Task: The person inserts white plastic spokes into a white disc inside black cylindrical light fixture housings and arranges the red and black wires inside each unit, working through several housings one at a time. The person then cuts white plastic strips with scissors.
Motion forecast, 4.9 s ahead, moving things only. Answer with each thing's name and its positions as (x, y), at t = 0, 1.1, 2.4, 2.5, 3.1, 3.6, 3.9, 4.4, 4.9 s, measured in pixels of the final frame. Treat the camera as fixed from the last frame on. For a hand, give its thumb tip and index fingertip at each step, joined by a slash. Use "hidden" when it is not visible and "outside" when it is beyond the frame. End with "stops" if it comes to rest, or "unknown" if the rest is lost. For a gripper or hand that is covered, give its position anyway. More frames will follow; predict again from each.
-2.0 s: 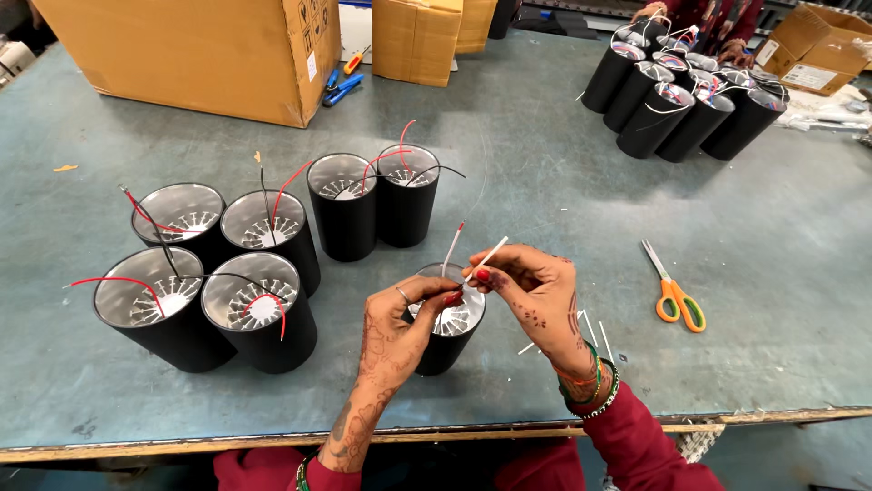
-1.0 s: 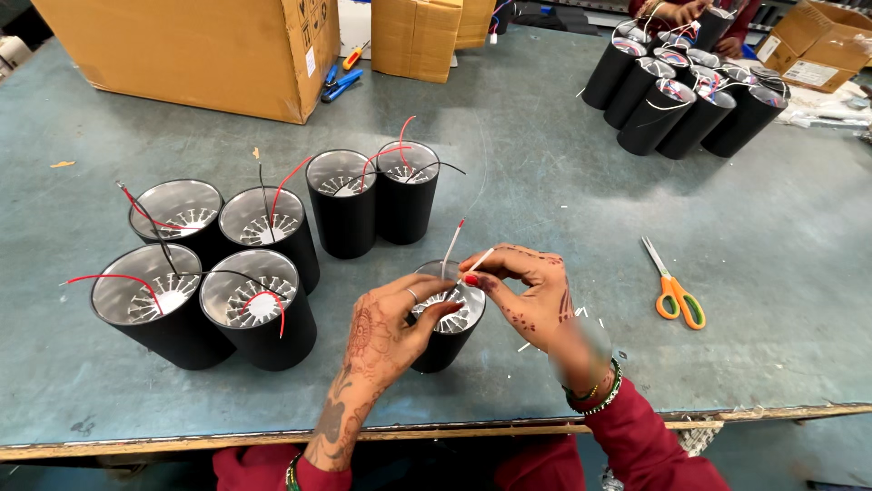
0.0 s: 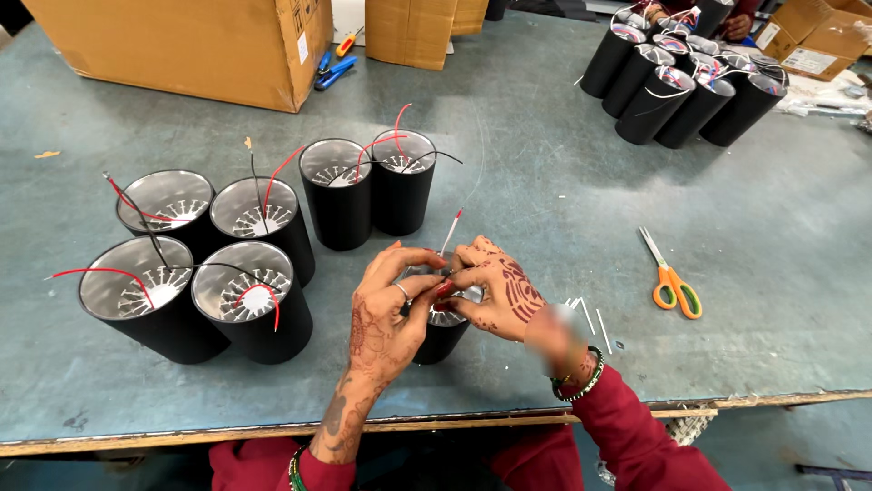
black cylindrical light housing: (402, 183) (402, 183) (439, 315) (442, 314) (448, 320) stops
thin white plastic sleeve: hidden hidden (592, 333) (592, 333) (585, 313) (503, 261) (493, 266) (482, 269) (473, 253)
left hand: (439, 287)/(445, 276) (404, 275)/(406, 268) (411, 309)/(418, 270) (411, 310)/(418, 277) (419, 295)/(426, 283) (440, 297)/(445, 284) (440, 296)/(449, 282) (442, 295)/(451, 278) (457, 283)/(466, 272)
right hand: (447, 309)/(443, 291) (446, 178)/(445, 133) (603, 360)/(607, 351) (598, 357)/(602, 351) (576, 334)/(576, 313) (491, 274)/(483, 257) (482, 281)/(474, 268) (473, 281)/(467, 271) (469, 274)/(472, 264)

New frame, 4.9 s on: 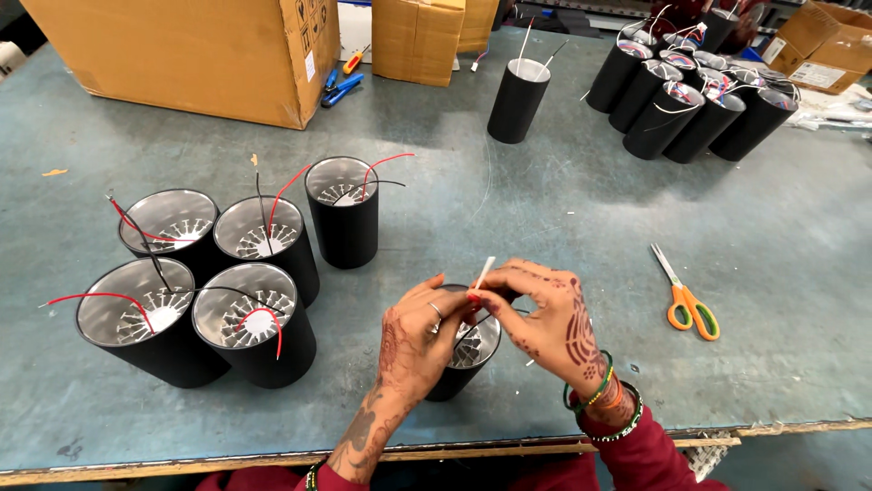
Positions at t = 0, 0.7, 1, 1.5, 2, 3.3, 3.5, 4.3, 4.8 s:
thin white plastic sleeve: (482, 274) (517, 268) (500, 279) (485, 276) (497, 272) (490, 271) (470, 286) (472, 289) hidden
right hand: (478, 296)/(481, 285) (495, 281)/(486, 277) (483, 294)/(476, 284) (476, 299)/(470, 286) (478, 298)/(471, 284) (498, 270)/(509, 260) (498, 294)/(474, 286) (493, 285)/(476, 284) (479, 292)/(466, 288)

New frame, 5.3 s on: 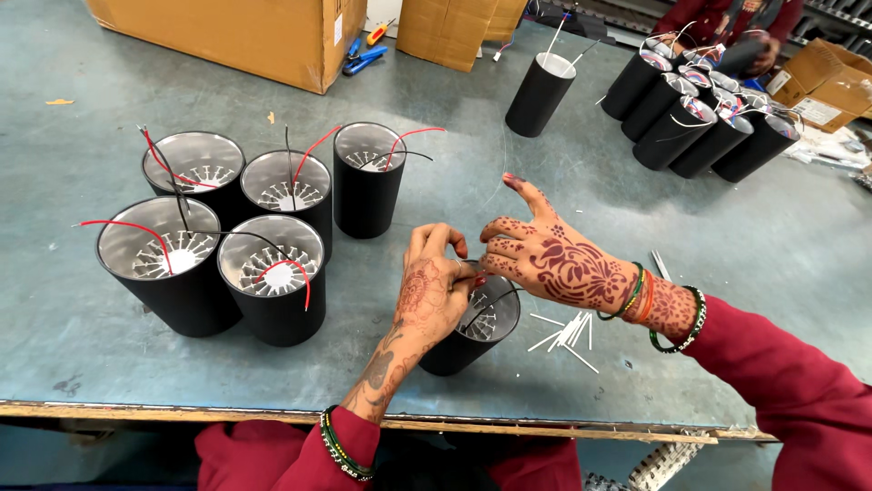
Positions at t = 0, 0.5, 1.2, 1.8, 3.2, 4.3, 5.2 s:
thin white plastic sleeve: hidden hidden (488, 272) (493, 270) hidden hidden (510, 261)
right hand: (502, 269)/(486, 265) (507, 274)/(499, 276) (502, 273)/(497, 267) (503, 279)/(494, 264) (513, 276)/(498, 271) (504, 273)/(490, 272) (552, 258)/(540, 246)

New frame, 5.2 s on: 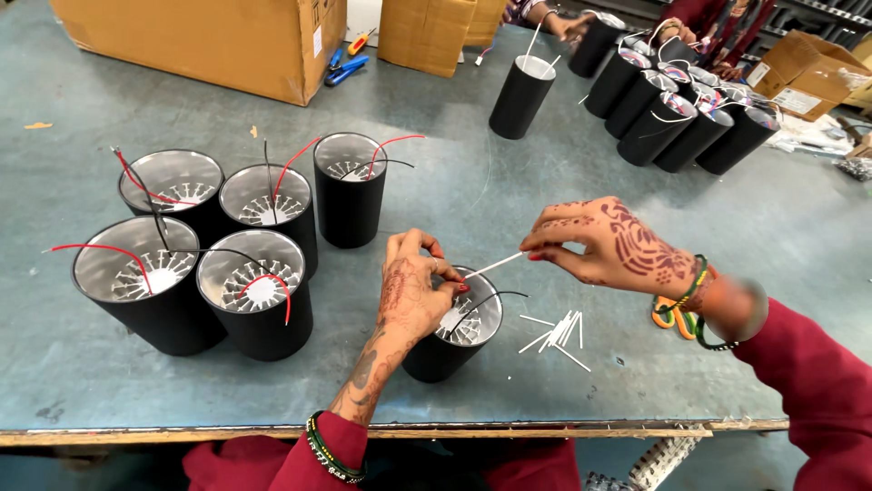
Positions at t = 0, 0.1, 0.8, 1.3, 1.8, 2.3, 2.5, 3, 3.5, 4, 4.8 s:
thin white plastic sleeve: (495, 265) (493, 266) (492, 264) (500, 259) (488, 261) (474, 258) (446, 278) (444, 279) (442, 280) hidden hidden
left hand: (462, 290)/(460, 280) (462, 290)/(459, 280) (463, 289)/(458, 282) (499, 266)/(494, 260) (485, 272)/(480, 269) (476, 271)/(470, 263) (451, 245)/(451, 239) (433, 250)/(438, 242) (430, 249)/(424, 251) (437, 249)/(430, 252) (424, 276)/(450, 247)
right hand: (535, 259)/(523, 248) (534, 258)/(523, 251) (541, 261)/(522, 250) (517, 271)/(516, 254) (510, 265)/(509, 253) (499, 252)/(495, 242) (477, 248)/(468, 227) (445, 272)/(439, 263) (446, 282)/(442, 274) (457, 302)/(449, 293) (545, 331)/(539, 325)

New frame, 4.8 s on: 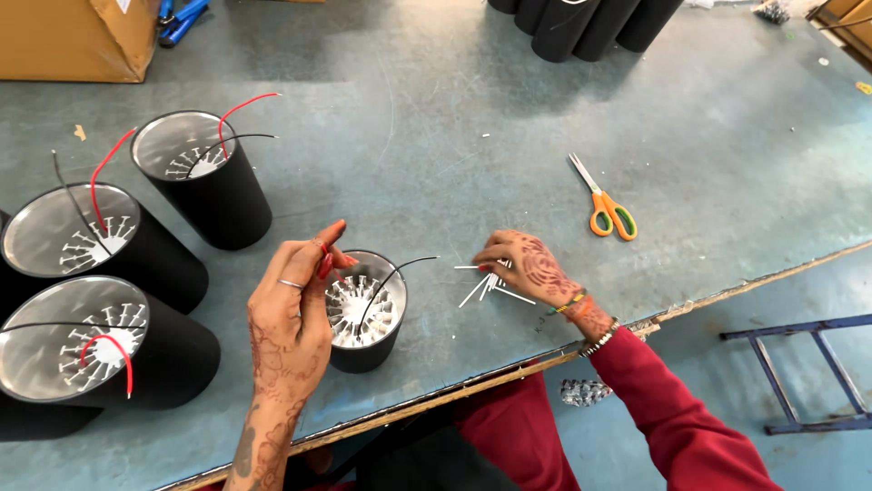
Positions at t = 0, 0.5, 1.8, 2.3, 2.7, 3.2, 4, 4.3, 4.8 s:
thin white plastic sleeve: hidden (436, 190) (340, 233) (340, 246) (349, 243) (344, 256) stops
left hand: (320, 268)/(339, 226) (335, 265)/(338, 252) (347, 258)/(347, 240) (358, 264)/(361, 252) (364, 273)/(364, 261) (345, 270)/(344, 239) (402, 304)/(398, 286) (391, 292)/(378, 261) (370, 301)/(374, 278)
right hand: (490, 270)/(483, 265) (445, 203)/(436, 174) (355, 239)/(350, 229) (358, 251)/(355, 244) (364, 251)/(365, 245) (362, 260)/(361, 249) (525, 261)/(516, 253) (521, 304)/(516, 297) (506, 293)/(500, 286)

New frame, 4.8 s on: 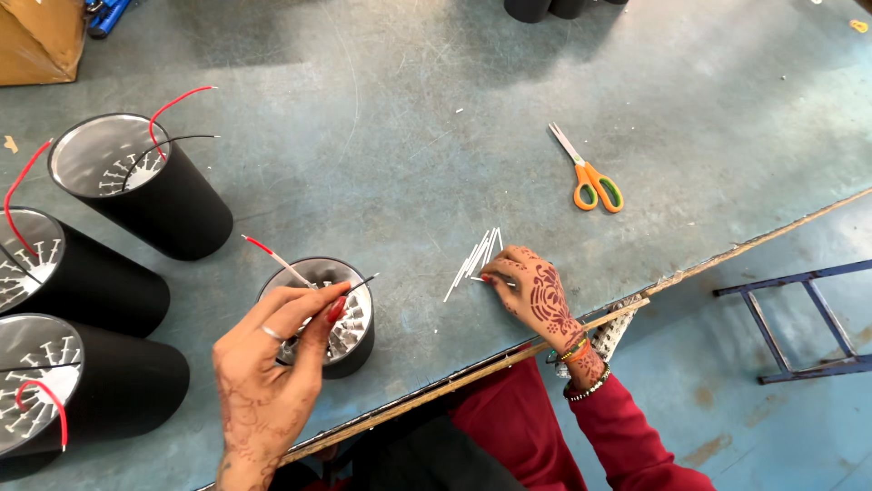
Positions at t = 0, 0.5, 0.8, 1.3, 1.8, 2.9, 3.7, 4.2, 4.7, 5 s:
thin white plastic sleeve: hidden hidden hidden (491, 193) (391, 226) (334, 271) (335, 276) hidden hidden hidden
left hand: (337, 309)/(339, 285) (306, 307)/(298, 280) (302, 310)/(298, 290) (298, 305)/(288, 294) (313, 299)/(314, 282) (343, 297)/(331, 289) (323, 320)/(319, 283) (308, 299)/(305, 285) (302, 304)/(296, 292) (293, 296)/(284, 280)
right hand: (491, 278)/(485, 270) (491, 253)/(475, 243) (480, 261)/(477, 254) (505, 213)/(505, 198) (377, 254)/(370, 232) (331, 301)/(326, 291) (339, 305)/(340, 292) (339, 319)/(328, 302) (336, 317)/(342, 300) (441, 243)/(422, 231)

